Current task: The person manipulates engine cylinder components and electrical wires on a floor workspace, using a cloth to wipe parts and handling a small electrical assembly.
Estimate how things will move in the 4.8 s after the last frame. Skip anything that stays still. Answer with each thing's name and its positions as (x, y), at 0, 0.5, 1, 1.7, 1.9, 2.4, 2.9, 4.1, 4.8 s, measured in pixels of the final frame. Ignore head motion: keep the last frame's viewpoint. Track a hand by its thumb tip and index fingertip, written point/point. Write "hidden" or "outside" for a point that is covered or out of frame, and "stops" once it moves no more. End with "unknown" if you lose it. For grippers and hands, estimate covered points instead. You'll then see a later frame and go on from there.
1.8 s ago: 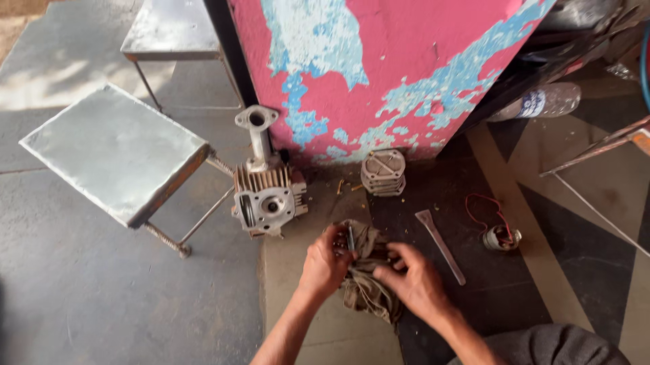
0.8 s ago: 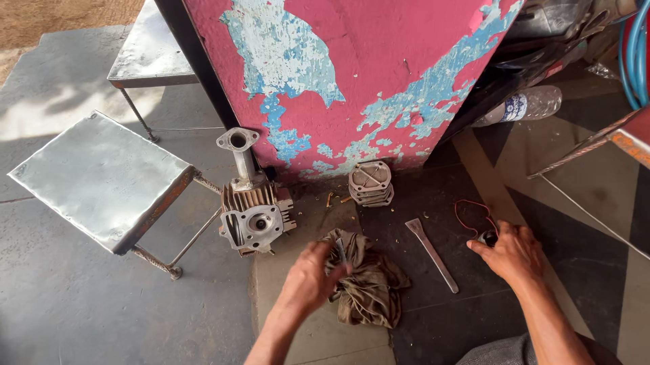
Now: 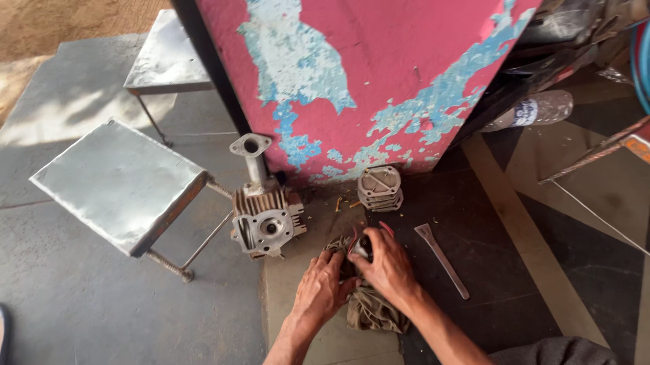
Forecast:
metal piston: (363, 247) (358, 249) (355, 251) (356, 233) (356, 233) (356, 233) (356, 233) (350, 256) (354, 268)
thin red wire: (384, 228) (359, 229) (351, 232) (352, 207) (353, 209) (389, 200) (464, 189) stops
olive-brown cloth rag: (372, 299) (366, 295) (366, 294) (370, 285) (369, 284) (372, 287) (370, 288) (354, 291) (372, 295)
left hand: (357, 283)/(344, 253) (355, 272)/(336, 247) (350, 269)/(333, 242) (348, 273)/(332, 240) (347, 275)/(332, 242) (349, 277)/(334, 243) (352, 272)/(334, 242) (331, 258)/(317, 237) (329, 247)/(316, 227)
right hand: (351, 255)/(366, 230) (354, 260)/(366, 227) (353, 258)/(369, 223) (390, 232)/(391, 225) (392, 233)/(384, 212) (412, 195)/(411, 192) (459, 224)/(481, 208) (355, 272)/(360, 251) (454, 212)/(468, 192)

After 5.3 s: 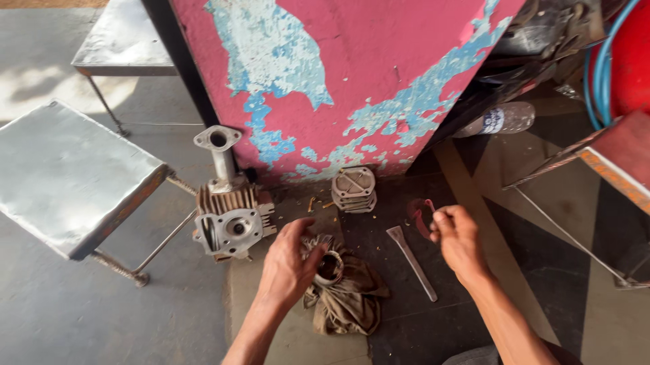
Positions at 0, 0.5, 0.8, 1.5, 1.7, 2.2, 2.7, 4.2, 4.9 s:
thin red wire: (424, 216) (389, 226) (383, 248) (366, 263) (375, 263) (383, 249) (419, 241) (417, 266) (407, 258)
finned metal valve cover: (353, 182) (353, 182) (353, 182) (353, 182) (353, 182) (365, 184) (343, 178) (358, 215) (386, 232)
left hand: (324, 245)/(311, 220) (357, 252)/(356, 238) (318, 247)/(315, 252) (365, 237)/(354, 222) (377, 230)/(368, 220) (371, 214)/(367, 178) (342, 183)/(335, 180) (366, 207)/(367, 203) (387, 205)/(386, 193)
right hand: (435, 215)/(433, 219) (409, 221)/(404, 228) (401, 231)/(398, 234) (361, 247)/(354, 228) (373, 238)/(365, 231) (410, 207)/(406, 204) (421, 193)/(416, 193) (387, 211)/(381, 199) (387, 214)/(385, 202)

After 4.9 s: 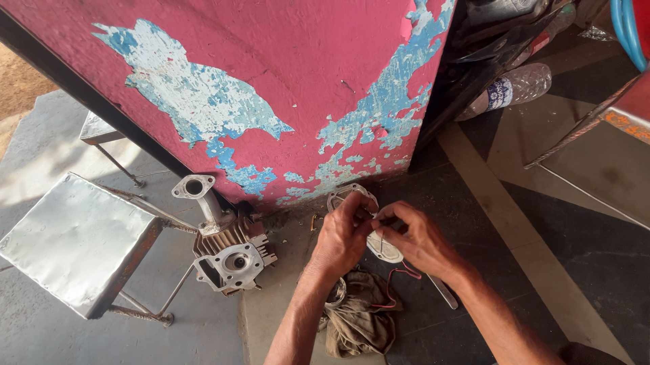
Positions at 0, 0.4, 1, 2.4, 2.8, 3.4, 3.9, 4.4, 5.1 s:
thin red wire: (396, 280) (405, 290) (395, 258) hidden hidden (401, 278) (397, 262) (385, 255) (394, 270)
finned metal valve cover: (386, 244) (393, 249) (413, 233) hidden hidden (375, 247) (366, 247) (366, 243) (373, 237)
finned metal valve cover: (348, 197) (348, 197) (355, 199) (368, 231) (365, 239) (353, 238) (359, 241) (363, 240) (374, 238)
finned metal valve cover: hidden hidden hidden (349, 202) (349, 202) (349, 202) (349, 202) (349, 202) (354, 218)
left hand: (373, 221)/(371, 209) (361, 224)/(356, 212) (368, 221)/(351, 179) (351, 227)/(360, 207) (336, 230)/(357, 214) (347, 235)/(348, 230) (352, 235)/(348, 233) (342, 217)/(343, 218) (354, 215)/(352, 211)
right hand: (377, 229)/(375, 216) (387, 236)/(377, 221) (414, 204)/(411, 216) (383, 215)/(391, 220) (373, 221)/(373, 213) (381, 244)/(373, 228) (389, 237)/(383, 237) (391, 230)/(380, 222) (394, 235)/(378, 218)

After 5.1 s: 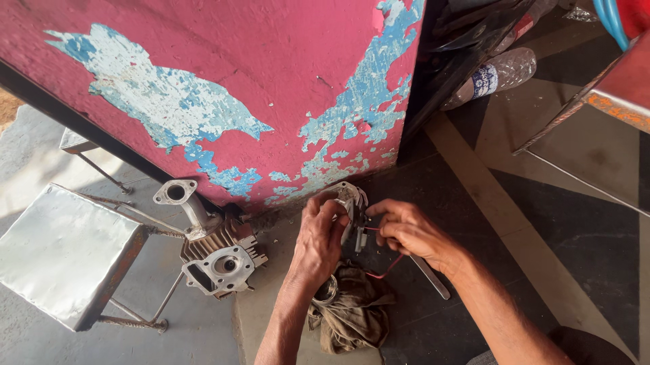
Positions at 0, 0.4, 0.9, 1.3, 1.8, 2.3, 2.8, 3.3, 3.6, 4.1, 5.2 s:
thin red wire: (386, 267) (384, 270) (382, 276) (396, 272) (366, 237) (357, 230) (357, 230) (381, 237) (381, 233) (367, 199) (371, 256)
finned metal valve cover: (363, 234) (363, 252) (357, 260) (366, 255) (373, 261) (378, 245) (374, 258) (377, 253) (376, 240) hidden hidden
finned metal valve cover: (359, 236) (359, 252) (353, 258) (362, 253) (368, 259) hidden hidden hidden hidden hidden hidden
finned metal valve cover: (342, 216) (344, 246) (347, 252) (347, 245) (345, 247) (336, 240) (339, 243) (338, 240) (344, 240) (345, 239) (341, 243)
left hand: (341, 213)/(340, 209) (327, 210)/(328, 215) (353, 231)/(334, 210) (342, 245)/(339, 233) (337, 238)/(333, 226) (328, 229)/(324, 222) (331, 231)/(327, 223) (329, 229)/(324, 220) (337, 226)/(332, 217) (337, 227)/(334, 216) (328, 229)/(327, 221)
right hand: (384, 231)/(368, 215) (361, 238)/(360, 223) (363, 248)/(360, 241) (381, 243)/(375, 230) (371, 245)/(370, 231) (379, 236)/(373, 218) (366, 236)/(368, 234) (376, 221)/(378, 224) (374, 219)/(376, 220) (366, 219)/(362, 210) (361, 228)/(356, 229)

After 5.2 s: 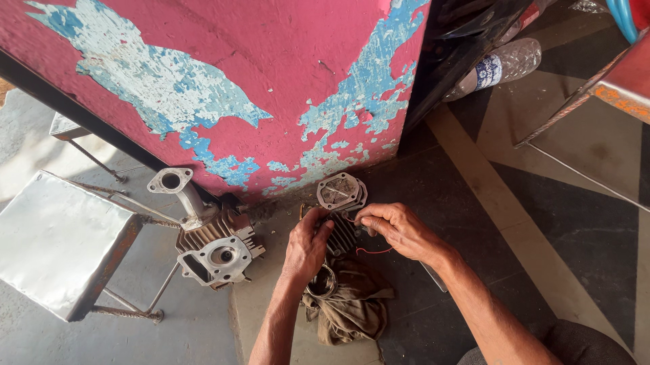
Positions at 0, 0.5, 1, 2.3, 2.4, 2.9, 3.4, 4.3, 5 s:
thin red wire: (372, 249) (377, 253) (374, 252) (399, 229) (402, 235) (403, 223) (379, 253) (380, 262) (358, 239)
finned metal valve cover: hidden hidden hidden (387, 219) (390, 219) (381, 221) (361, 219) stops
finned metal valve cover: hidden hidden hidden (382, 216) (386, 218) (376, 221) (356, 221) stops
finned metal valve cover: (341, 235) (347, 236) (356, 246) (346, 225) (353, 224) (370, 223) (350, 223) stops
finned metal valve cover: (338, 192) (338, 192) (338, 192) (338, 192) (338, 192) (338, 192) (338, 192) (335, 207) (344, 236)
left hand: (329, 222)/(327, 213) (336, 225)/(333, 214) (346, 239)/(350, 222) (339, 221)/(337, 223) (344, 217)/(345, 220) (330, 209)/(338, 209) (312, 199)/(322, 198) (320, 193)/(326, 193) (335, 228)/(335, 217)
right hand: (362, 221)/(357, 222) (365, 220)/(360, 218) (362, 227)/(360, 226) (402, 207)/(391, 205) (397, 210)/(388, 208) (401, 201)/(391, 194) (361, 231)/(365, 202) (356, 241)/(358, 194) (363, 236)/(346, 194)

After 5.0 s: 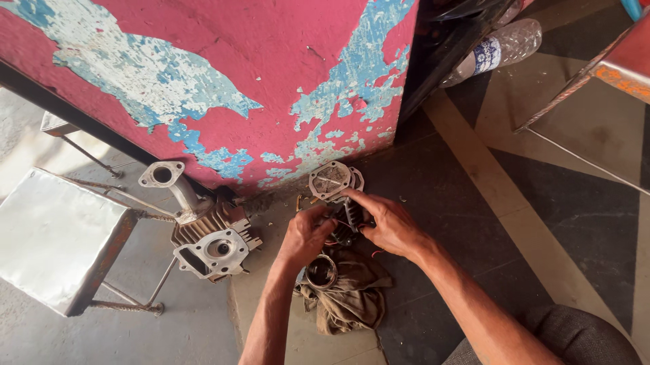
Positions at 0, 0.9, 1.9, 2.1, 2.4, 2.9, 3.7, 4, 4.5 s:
thin red wire: (355, 233) (365, 230) (389, 256) (375, 253) (394, 250) (386, 245) (386, 250) (383, 242) (384, 239)
finned metal valve cover: (354, 214) (368, 214) (367, 224) (367, 226) (366, 229) stops
finned metal valve cover: (350, 214) (363, 214) (364, 219) (362, 219) (362, 230) stops
finned metal valve cover: (346, 215) (359, 215) (359, 218) (358, 219) (359, 230) stops
left hand: (332, 222)/(331, 211) (334, 217)/(333, 217) (331, 215)/(331, 210) (336, 214)/(337, 210) (339, 217)/(344, 208) (331, 210)/(336, 212) (350, 219)/(341, 208) (345, 218)/(340, 208) (343, 217)/(341, 205)
right hand: (360, 229)/(342, 188) (373, 237)/(362, 194) (355, 209)/(370, 199) (358, 197)/(372, 223) (367, 202)/(370, 217) (368, 217)/(367, 212) (362, 235)/(366, 206) (371, 227)/(373, 215) (370, 213)/(376, 215)

